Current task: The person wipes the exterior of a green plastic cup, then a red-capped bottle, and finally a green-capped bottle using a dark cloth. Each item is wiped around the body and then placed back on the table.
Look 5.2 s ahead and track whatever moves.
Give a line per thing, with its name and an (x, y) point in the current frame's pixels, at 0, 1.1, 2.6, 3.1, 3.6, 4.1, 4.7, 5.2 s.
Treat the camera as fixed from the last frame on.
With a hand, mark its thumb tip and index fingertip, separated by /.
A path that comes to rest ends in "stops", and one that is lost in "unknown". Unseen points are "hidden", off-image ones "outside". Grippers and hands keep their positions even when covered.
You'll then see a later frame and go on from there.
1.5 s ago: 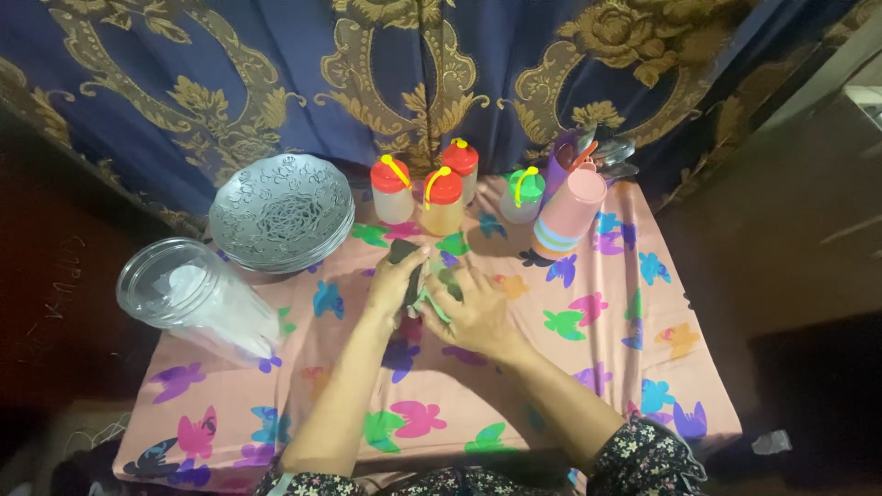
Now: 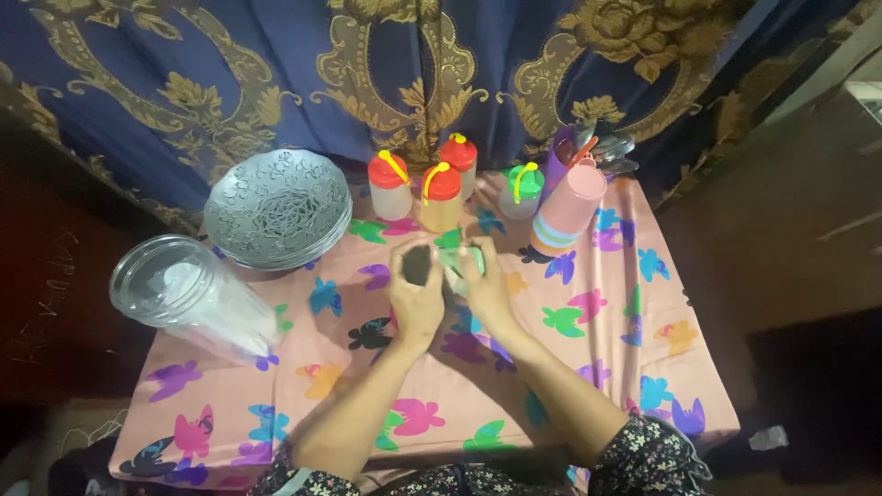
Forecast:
green plastic cup: (462, 266) (459, 273) (585, 193) (640, 193) (638, 199) stops
dark cloth: (416, 265) (431, 267) (433, 266) (434, 266) (431, 265) (407, 251) (411, 246) (434, 301)
stack of colourful plastic cups: (566, 215) (566, 215) (562, 227) (614, 220) (612, 226) (610, 233) stops
red-capped squeeze bottle: (440, 198) (440, 198) (440, 198) (440, 198) (440, 198) (440, 198) (455, 201) (455, 256)
left hand: (439, 250)/(425, 239) (451, 267)/(440, 245) (452, 255)/(438, 242) (454, 256)/(440, 242) (449, 251)/(434, 238) (419, 237)/(389, 223) (408, 235)/(377, 215) (481, 272)/(461, 235)
right hand: (453, 252)/(456, 244) (473, 244)/(464, 273) (545, 219)/(604, 184) (596, 214)/(658, 194) (585, 211)/(669, 210) (567, 218)/(631, 218) (443, 213)/(472, 198) (470, 254)/(473, 232)

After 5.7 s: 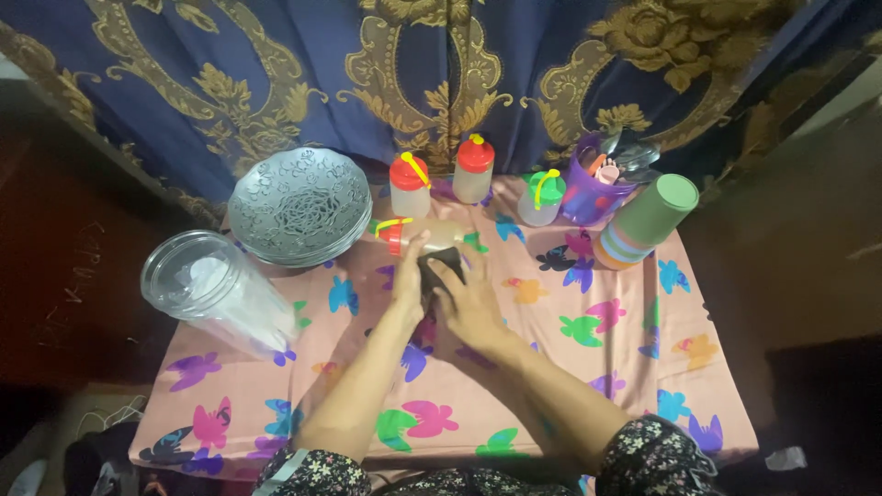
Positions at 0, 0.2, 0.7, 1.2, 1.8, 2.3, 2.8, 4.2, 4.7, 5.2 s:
dark cloth: (440, 271) (455, 268) (482, 284) (476, 275) (487, 270) (492, 272) (475, 276) (543, 246) (545, 242) (555, 244)
red-capped squeeze bottle: (425, 237) (426, 236) (461, 244) (457, 249) (459, 255) (462, 268) (459, 254) (507, 296) (515, 280) (465, 244)
left hand: (431, 226)/(428, 231) (434, 234)/(413, 232) (471, 237)/(448, 223) (447, 238)/(455, 244) (430, 238)/(440, 232) (429, 244)/(452, 235) (436, 256)/(452, 247) (466, 275)/(523, 312) (514, 317)/(494, 255) (480, 252)/(464, 233)
right hand: (439, 289)/(430, 264) (479, 273)/(460, 271) (504, 258)/(488, 242) (487, 251)/(495, 215) (486, 265)/(489, 245) (490, 264)/(492, 239) (478, 274)/(497, 240) (528, 224)/(540, 238) (530, 229)/(537, 238) (563, 222)/(594, 219)

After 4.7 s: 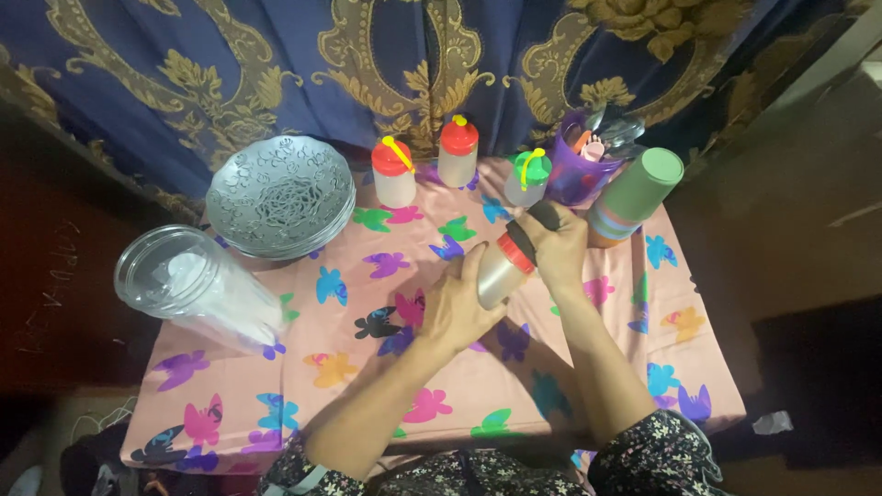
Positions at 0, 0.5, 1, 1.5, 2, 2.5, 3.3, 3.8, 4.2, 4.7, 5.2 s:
dark cloth: (533, 227) (543, 228) (491, 253) (446, 260) (467, 261) (475, 266) (466, 255) (482, 258) (482, 258) (500, 260) (505, 257)
red-capped squeeze bottle: (504, 267) (453, 233) (462, 245) (424, 247) (442, 253) (448, 261) (423, 250) (437, 255) (441, 264) (463, 250) (472, 263)
left hand: (506, 304)/(483, 242) (469, 240)/(452, 222) (454, 253)/(440, 233) (441, 236)/(402, 214) (476, 259)/(429, 215) (474, 281)/(447, 236) (405, 228)/(387, 222) (437, 235)/(404, 227) (453, 258)/(414, 231) (428, 237)/(439, 229) (492, 291)/(468, 235)
right hand: (518, 215)/(525, 224) (551, 206)/(582, 202) (486, 220)/(496, 213) (441, 286)/(447, 224) (447, 294)/(451, 229) (450, 308)/(453, 247) (429, 269)/(451, 214) (470, 245)/(476, 242) (470, 232)/(468, 243) (467, 270)/(479, 234) (499, 224)/(485, 238)

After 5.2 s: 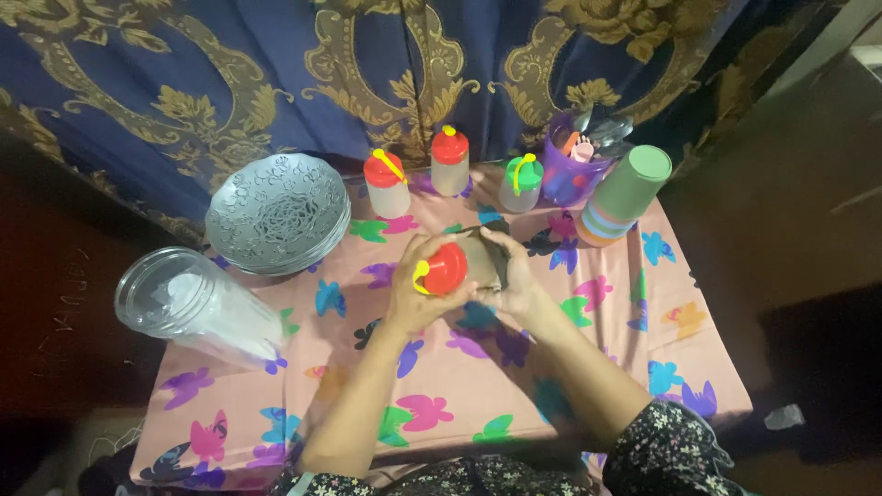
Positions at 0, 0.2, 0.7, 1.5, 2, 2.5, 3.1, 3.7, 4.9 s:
dark cloth: (493, 258) (507, 249) (482, 266) (442, 269) (444, 280) (454, 279) (451, 276) (469, 268) (492, 254)
red-capped squeeze bottle: (460, 265) (457, 249) (438, 256) (417, 246) (429, 254) (440, 251) (430, 254) (437, 265) (448, 242)
left hand: (480, 292)/(454, 237) (468, 275)/(433, 213) (436, 248)/(411, 223) (437, 234)/(404, 213) (407, 246)/(425, 228) (412, 245)/(420, 225) (418, 241)/(400, 214) (444, 259)/(410, 229) (404, 226)/(413, 221)
right hand: (485, 225)/(474, 240) (490, 220)/(502, 226) (449, 281)/(463, 242) (410, 298)/(441, 231) (435, 291)/(458, 234) (450, 271)/(465, 231) (445, 260)/(459, 238) (463, 241)/(462, 241) (456, 271)/(483, 214)

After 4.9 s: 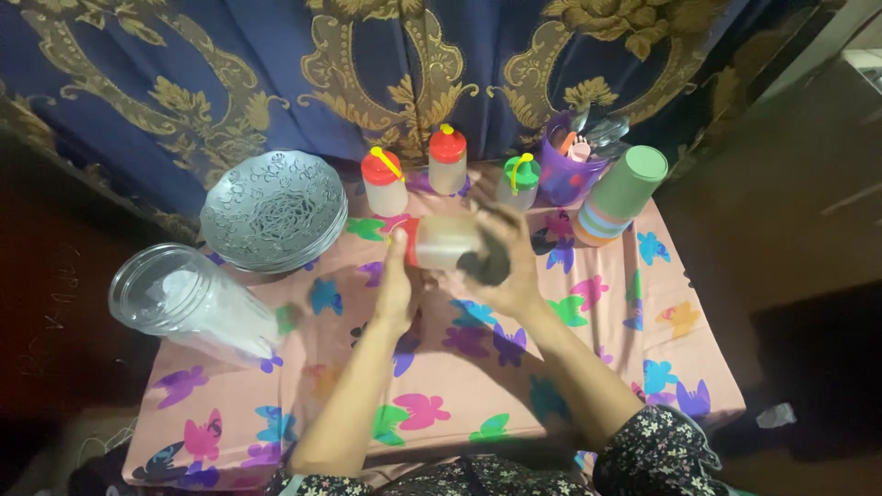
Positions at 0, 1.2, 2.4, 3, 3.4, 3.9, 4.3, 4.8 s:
dark cloth: (488, 256) (483, 253) (550, 218) (568, 223) (503, 237) (491, 230) (500, 233) (519, 239)
red-capped squeeze bottle: (444, 244) (438, 245) (496, 268) (485, 252) (472, 258) (460, 254) (468, 254) (495, 273)
left hand: (400, 228)/(409, 223) (446, 250)/(404, 215) (497, 301)/(486, 247) (493, 282)/(465, 233) (480, 294)/(460, 247) (473, 288)/(443, 241) (479, 287)/(455, 244) (485, 306)/(486, 274)
right hand: (452, 273)/(479, 216) (476, 234)/(478, 231) (527, 199)/(540, 202) (582, 199)/(583, 204) (489, 233)/(493, 195) (479, 249)/(480, 210) (487, 237)/(487, 204) (504, 227)/(502, 228)

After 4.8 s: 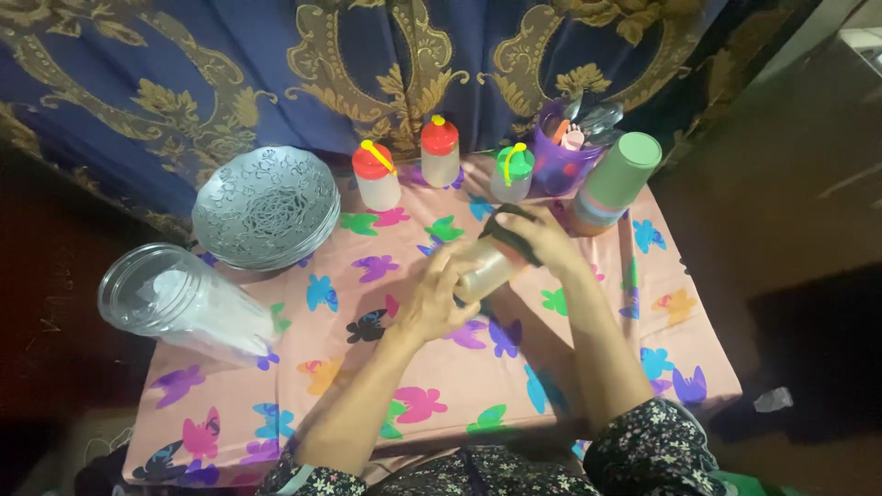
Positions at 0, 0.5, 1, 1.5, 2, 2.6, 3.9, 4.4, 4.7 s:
dark cloth: (511, 231) (552, 206) (439, 255) (453, 254) (496, 248) (462, 249) (606, 189) (602, 191) (593, 190)
red-capped squeeze bottle: (488, 266) (455, 235) (427, 222) (432, 221) (464, 230) (421, 243) (546, 206) (556, 207) (556, 207)
left hand: (479, 299)/(478, 268) (475, 267)/(419, 241) (410, 232)/(414, 239) (443, 243)/(418, 217) (452, 251)/(444, 220) (443, 249)/(394, 223) (563, 221)/(537, 166) (521, 209)/(522, 170) (521, 182)/(522, 141)
right hand: (496, 220)/(494, 221) (559, 184)/(556, 184) (435, 266)/(443, 221) (446, 260)/(464, 218) (500, 213)/(475, 217) (434, 282)/(442, 230) (606, 181)/(627, 168) (603, 179)/(619, 166) (593, 183)/(608, 168)

